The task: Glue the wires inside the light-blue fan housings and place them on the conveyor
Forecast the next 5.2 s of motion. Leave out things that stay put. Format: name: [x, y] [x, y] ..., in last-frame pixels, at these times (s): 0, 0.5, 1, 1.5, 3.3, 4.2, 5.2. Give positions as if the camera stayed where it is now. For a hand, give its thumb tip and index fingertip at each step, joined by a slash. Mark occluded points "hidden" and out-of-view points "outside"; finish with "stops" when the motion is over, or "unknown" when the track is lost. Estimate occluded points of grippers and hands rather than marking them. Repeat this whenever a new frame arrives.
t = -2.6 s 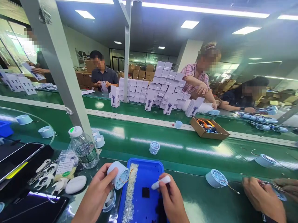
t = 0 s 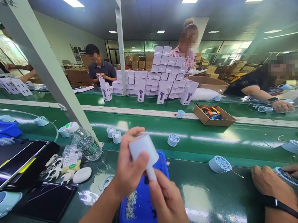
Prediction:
white pen-shaped glue tool: [151, 174] [154, 182] [150, 186] [157, 192] [136, 185] [152, 174] [159, 194]
light-blue fan housing: [143, 152] [145, 142] [172, 142] stops
light-blue fan housing: [116, 137] [116, 137] [122, 139] [103, 145] hidden [143, 128] [161, 140]
light-blue fan housing: [111, 132] [111, 132] [111, 132] [111, 132] [111, 132] hidden [110, 153]
left hand: [140, 145]/[141, 149] [150, 133]/[148, 130] [128, 134]/[127, 130] [112, 133]/[112, 136] unknown
right hand: [151, 180]/[140, 173] [151, 179]/[151, 180] [149, 184]/[148, 187] [155, 189]/[155, 192] [229, 167]/[244, 184] [151, 171]/[149, 173] [155, 190]/[157, 198]

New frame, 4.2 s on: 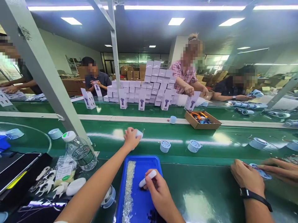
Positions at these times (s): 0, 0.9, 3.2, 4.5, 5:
white pen-shaped glue tool: [148, 178] [154, 198] [122, 193] [145, 198] [159, 195]
light-blue fan housing: [138, 134] [152, 146] stops
light-blue fan housing: hidden [108, 159] hidden [138, 143] [138, 143]
light-blue fan housing: [63, 143] [63, 143] [63, 143] [115, 144] [109, 151]
left hand: [140, 134]/[138, 129] [108, 153]/[109, 155] unknown
right hand: [147, 175]/[145, 178] [150, 194]/[153, 203] [195, 168]/[187, 186] [141, 198]/[142, 203] [155, 191]/[155, 196]

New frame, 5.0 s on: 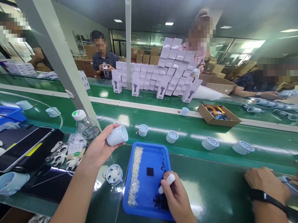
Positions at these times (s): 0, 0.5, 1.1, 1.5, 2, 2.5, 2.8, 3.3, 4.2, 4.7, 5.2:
white pen-shaped glue tool: [167, 183] [167, 183] [164, 184] [167, 178] [163, 172] [162, 175] [160, 172] [165, 155] [153, 158] [157, 164] [154, 159]
light-blue fan housing: [117, 135] [111, 148] [114, 153] [117, 153] [115, 158] [114, 161] [115, 162] [107, 161] [106, 168] [116, 162] [116, 164]
left hand: [114, 125]/[119, 126] [108, 142]/[108, 139] [111, 146]/[110, 143] [113, 146]/[114, 143] [111, 150]/[113, 144] [111, 152]/[110, 146] [111, 152]/[110, 147] [104, 153]/[103, 147] [106, 159]/[104, 153] [116, 154]/[115, 151] [114, 155]/[116, 155]
right hand: [164, 179]/[163, 183] [164, 179]/[162, 183] [162, 179]/[162, 185] [165, 176]/[163, 177] [158, 169]/[161, 175] [159, 173]/[159, 173] [157, 173]/[157, 172] [168, 152]/[162, 155] [152, 157]/[150, 160] [155, 161]/[152, 161] [153, 157]/[152, 160]

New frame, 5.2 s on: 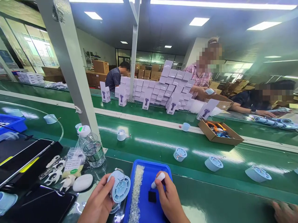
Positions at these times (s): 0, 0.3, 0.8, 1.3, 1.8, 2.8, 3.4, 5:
white pen-shaped glue tool: [158, 180] [159, 182] [149, 186] [138, 191] [147, 208] [155, 193] [179, 180] hidden
light-blue fan housing: [119, 186] [120, 188] [127, 187] hidden hidden [193, 158] stops
light-blue fan housing: [122, 135] [122, 135] [122, 135] [122, 135] [122, 135] [139, 139] [111, 161] [136, 187]
left hand: [117, 175]/[118, 174] [118, 176]/[119, 177] [125, 176]/[123, 184] unknown

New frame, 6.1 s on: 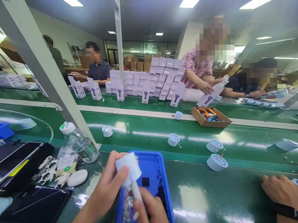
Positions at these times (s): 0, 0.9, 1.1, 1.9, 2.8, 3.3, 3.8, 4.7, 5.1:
white pen-shaped glue tool: [136, 193] [143, 184] [146, 183] [152, 191] [150, 191] [151, 190] [151, 191] [152, 192] [157, 194]
light-blue fan housing: [129, 168] [131, 139] stops
light-blue fan housing: [108, 131] [117, 129] [123, 127] [108, 148] [110, 156] [111, 157] [110, 158] stops
left hand: [126, 158]/[126, 162] [121, 131]/[120, 127] [126, 127]/[124, 122] [109, 145]/[104, 140] [112, 150]/[109, 146] [113, 151]/[109, 147] [110, 152]/[107, 147] [112, 153]/[110, 149] [111, 153]/[109, 150]
right hand: [149, 193]/[142, 188] [143, 183]/[141, 183] [144, 182]/[143, 181] [150, 189]/[148, 191] [149, 188]/[148, 189] [149, 188]/[148, 190] [148, 189]/[148, 192] [150, 192]/[149, 192] [154, 193]/[154, 193]

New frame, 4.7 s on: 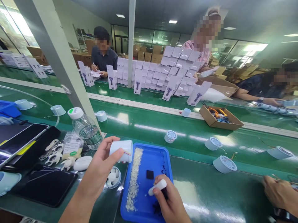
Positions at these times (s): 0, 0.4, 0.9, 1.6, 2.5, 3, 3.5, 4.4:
white pen-shaped glue tool: [157, 188] [163, 190] [165, 194] [162, 187] hidden hidden [137, 193] [160, 188]
light-blue fan housing: [122, 151] [119, 152] [118, 152] [118, 155] [127, 160] [131, 166] [137, 175] [148, 129]
light-blue fan housing: [101, 116] [101, 116] [101, 116] [101, 116] [101, 116] [101, 116] [101, 116] [126, 120]
left hand: [122, 145]/[118, 140] [121, 145]/[117, 141] [113, 144]/[116, 145] [110, 147]/[115, 147] [123, 155]/[124, 152] unknown
right hand: [156, 188]/[154, 187] [160, 189]/[159, 189] [165, 189]/[162, 190] [160, 181]/[160, 187] unknown

